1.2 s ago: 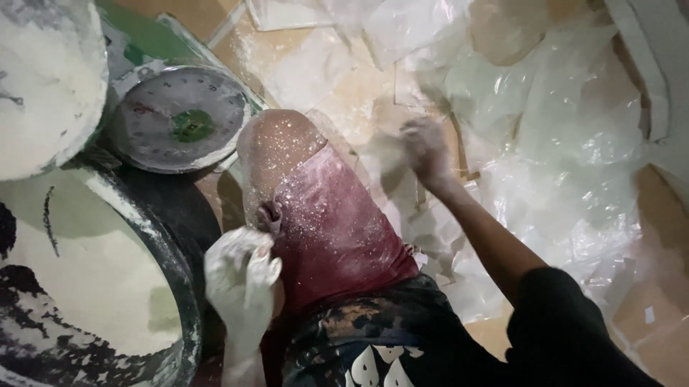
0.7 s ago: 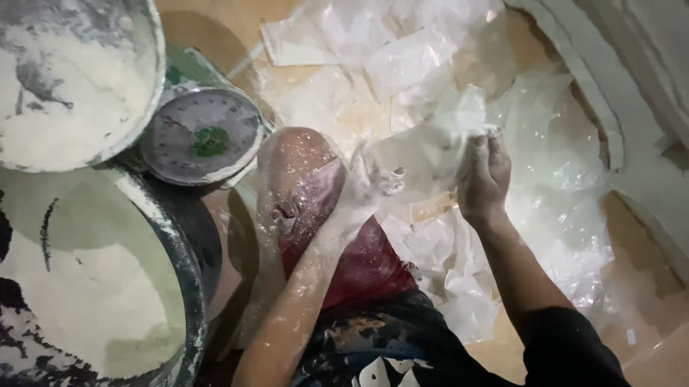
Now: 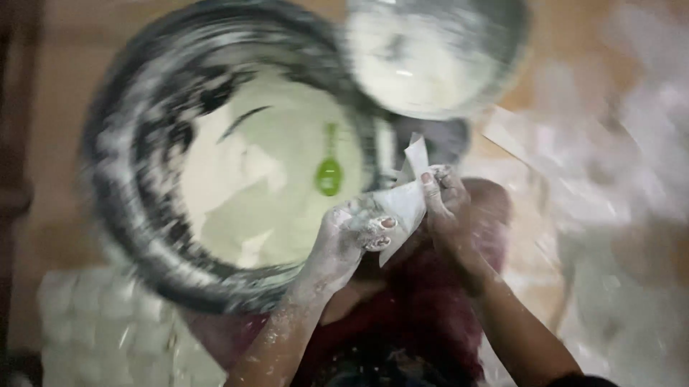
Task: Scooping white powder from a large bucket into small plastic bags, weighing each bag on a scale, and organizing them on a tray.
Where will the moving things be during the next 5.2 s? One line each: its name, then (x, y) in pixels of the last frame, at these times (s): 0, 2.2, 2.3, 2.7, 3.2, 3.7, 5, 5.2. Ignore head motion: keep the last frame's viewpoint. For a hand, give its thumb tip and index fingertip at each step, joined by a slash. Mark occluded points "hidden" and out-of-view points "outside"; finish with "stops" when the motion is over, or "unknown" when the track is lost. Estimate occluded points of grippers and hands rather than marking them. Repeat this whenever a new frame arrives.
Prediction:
green plastic scoop: (329, 167) (333, 174) (321, 163) (319, 171) (315, 186) (284, 219) (302, 198) (297, 197)
small clear plastic bag: (401, 204) (174, 195) (176, 193) (232, 197) (258, 203) (278, 213) (244, 198) (263, 203)
left hand: (380, 217)/(381, 207) (160, 190)/(162, 184) (161, 188)/(165, 181) (221, 195)/(228, 202) (243, 191)/(247, 202) (265, 200)/(277, 214) (241, 211)/(242, 215) (245, 203)/(247, 204)
right hand: (428, 172)/(421, 177) (330, 125)/(336, 128) (335, 148)/(336, 136) (296, 203)/(302, 201) (336, 199)/(346, 193) (291, 215)/(310, 213) (310, 213)/(323, 203) (318, 204)/(316, 195)

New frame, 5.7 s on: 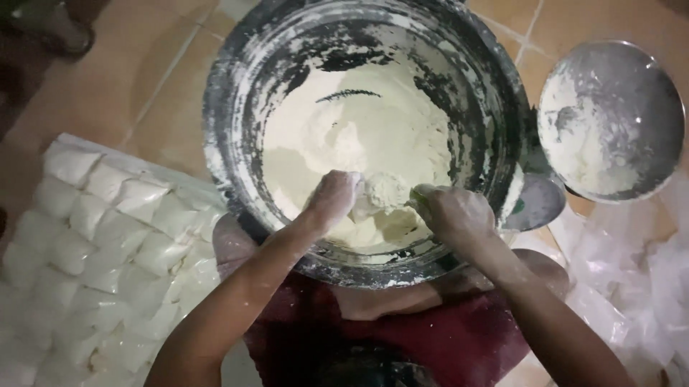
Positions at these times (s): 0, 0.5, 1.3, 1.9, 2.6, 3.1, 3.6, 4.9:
small clear plastic bag: (363, 199) (366, 194) (376, 181) (388, 188) (608, 120) (578, 132) (592, 145) (593, 152)
left hand: (359, 188)/(356, 197) (367, 184)/(363, 199) (355, 172)/(355, 183) (388, 157)/(381, 164) (565, 103)/(576, 99) (612, 91)/(623, 83) (584, 107)/(606, 72) (607, 89)/(630, 92)
right hand: (410, 210)/(431, 219) (379, 203)/(384, 214) (426, 184)/(435, 179) (430, 183)/(428, 183) outside (654, 150)/(658, 141) (631, 174)/(649, 150) (630, 168)/(651, 140)

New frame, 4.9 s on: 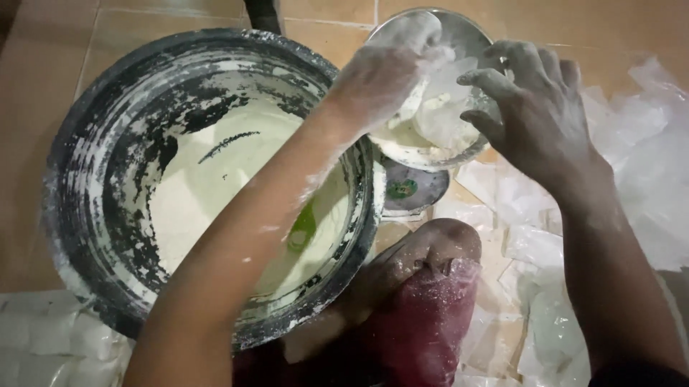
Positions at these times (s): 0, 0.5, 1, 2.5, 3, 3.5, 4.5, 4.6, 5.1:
green plastic scoop: (304, 223) (303, 228) (306, 232) hidden (435, 105) (303, 213) stops
small clear plastic bag: (444, 105) (437, 122) (437, 122) (457, 114) (470, 108) (453, 96) (337, 138) (312, 168) (196, 346)
left hand: (411, 53)/(431, 47) (238, 204)/(227, 174) (235, 220)/(232, 196) (427, 39)/(430, 23) (393, 37)/(385, 22) (437, 72)/(432, 54) (290, 157)/(319, 136) (283, 185)/(314, 166) (258, 255)/(246, 245)
right hand: (464, 116)/(466, 84) (318, 194)/(322, 191) (303, 213)/(307, 205) unknown

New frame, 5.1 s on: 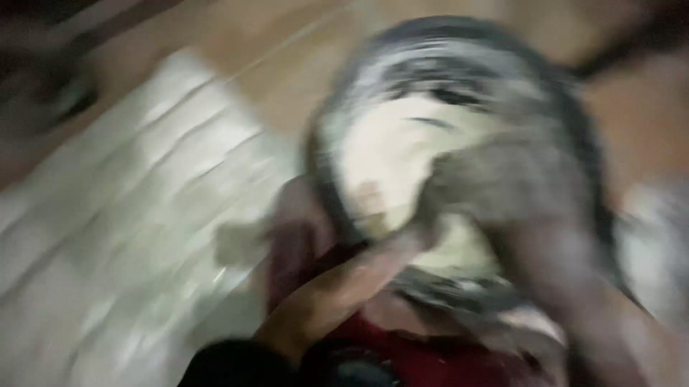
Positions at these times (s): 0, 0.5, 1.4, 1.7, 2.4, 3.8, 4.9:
small clear plastic bag: (388, 210) (229, 227) hidden hidden hidden hidden hidden
small clear plastic bag: hidden hidden hidden hidden outside (497, 233) (440, 204)
left hand: (469, 197)/(459, 182) (229, 230)/(224, 226) (313, 243)/(300, 211) (509, 325)/(520, 311) outside (472, 224)/(467, 201) (439, 211)/(439, 185)
right hand: (471, 227)/(467, 173) (244, 233)/(251, 219) (420, 310)/(408, 297) outside/(573, 381) outside (512, 252)/(527, 262) (444, 215)/(463, 227)

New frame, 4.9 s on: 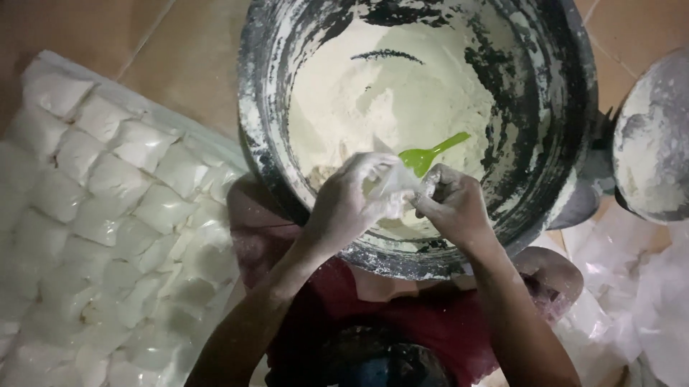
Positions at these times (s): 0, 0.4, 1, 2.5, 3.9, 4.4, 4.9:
green plastic scoop: (427, 156) (427, 156) (427, 156) (440, 174) hidden (405, 135) (453, 138)
small clear plastic bag: (394, 181) (409, 179) (397, 181) (373, 167) (398, 175) (375, 153) (387, 153)
left hand: (394, 191)/(389, 161) (399, 184)/(404, 162) (372, 168)/(384, 163) (381, 153)/(377, 151) (402, 166)/(400, 169) (367, 155)/(363, 150) (376, 152)/(373, 146)
right hand: (402, 191)/(424, 198) (405, 178)/(423, 192) (412, 186)/(422, 194) (449, 189)/(454, 183) (442, 178)/(455, 185) (429, 135)/(433, 132) (479, 147)/(482, 137)

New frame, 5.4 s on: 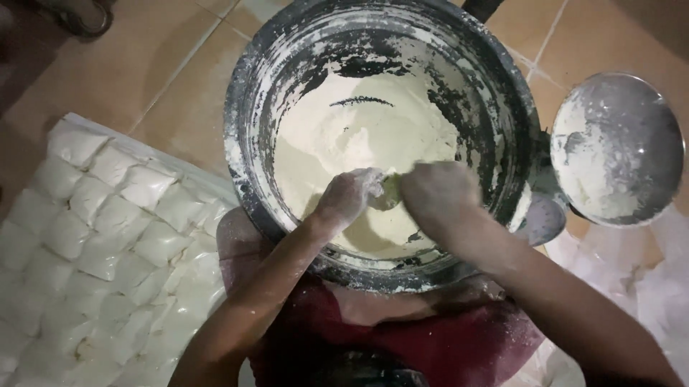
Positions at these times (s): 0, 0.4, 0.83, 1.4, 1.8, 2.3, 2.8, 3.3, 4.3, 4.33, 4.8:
green plastic scoop: (392, 189) (406, 196) (432, 198) stops
small clear plastic bag: (378, 190) (377, 192) (382, 196) (594, 150) (644, 156) (616, 156) (552, 150) (608, 147) (596, 161) (595, 160) (631, 184)
left hand: (378, 184)/(381, 182) (372, 178)/(375, 189) (375, 188)/(377, 180) (658, 99)/(639, 107) outside (659, 111)/(663, 100) (547, 115)/(550, 106) (621, 120)/(609, 132) (633, 126)/(622, 115) (634, 126)/(620, 110) (426, 132)/(423, 105)
right hand: (410, 189)/(419, 202) (421, 180)/(428, 194) (403, 208)/(410, 210) (656, 176)/(671, 174) outside (663, 186)/(688, 162) (577, 180)/(580, 150) (662, 170)/(659, 162) (641, 190)/(656, 161) (639, 192)/(658, 158) (458, 198)/(459, 191)

